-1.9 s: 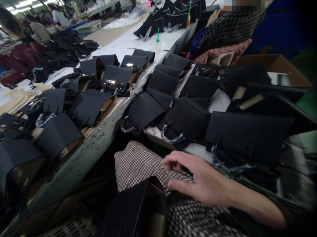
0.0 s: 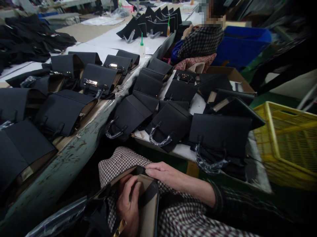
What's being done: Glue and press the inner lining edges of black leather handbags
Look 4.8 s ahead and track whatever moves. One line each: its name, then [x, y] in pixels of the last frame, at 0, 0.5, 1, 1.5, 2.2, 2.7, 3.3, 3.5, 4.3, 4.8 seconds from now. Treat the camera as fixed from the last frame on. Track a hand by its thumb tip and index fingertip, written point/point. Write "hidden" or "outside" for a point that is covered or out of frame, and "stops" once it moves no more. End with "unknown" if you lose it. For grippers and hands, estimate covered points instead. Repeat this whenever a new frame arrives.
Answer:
black leather handbag with tan lining: [124, 209] [124, 218] [128, 222] [133, 227] [134, 229] [132, 229] [133, 230] [132, 231] [131, 224] [127, 223]
left hand: [137, 183]/[137, 178] [135, 185]/[133, 184] [138, 186]/[136, 183] [142, 188]/[143, 187] [148, 189]/[150, 190] [147, 189]/[149, 190] [147, 193]/[149, 190] [143, 196]/[149, 190] [140, 191]/[145, 181] [138, 186]/[143, 181]
right hand: [147, 171]/[148, 182] [146, 175]/[145, 178] [156, 191]/[153, 189] [166, 197]/[162, 199] [165, 198]/[170, 202] [166, 196]/[164, 189] [157, 187]/[147, 175] [158, 188]/[146, 174] [156, 189]/[145, 177] [154, 188]/[143, 174]

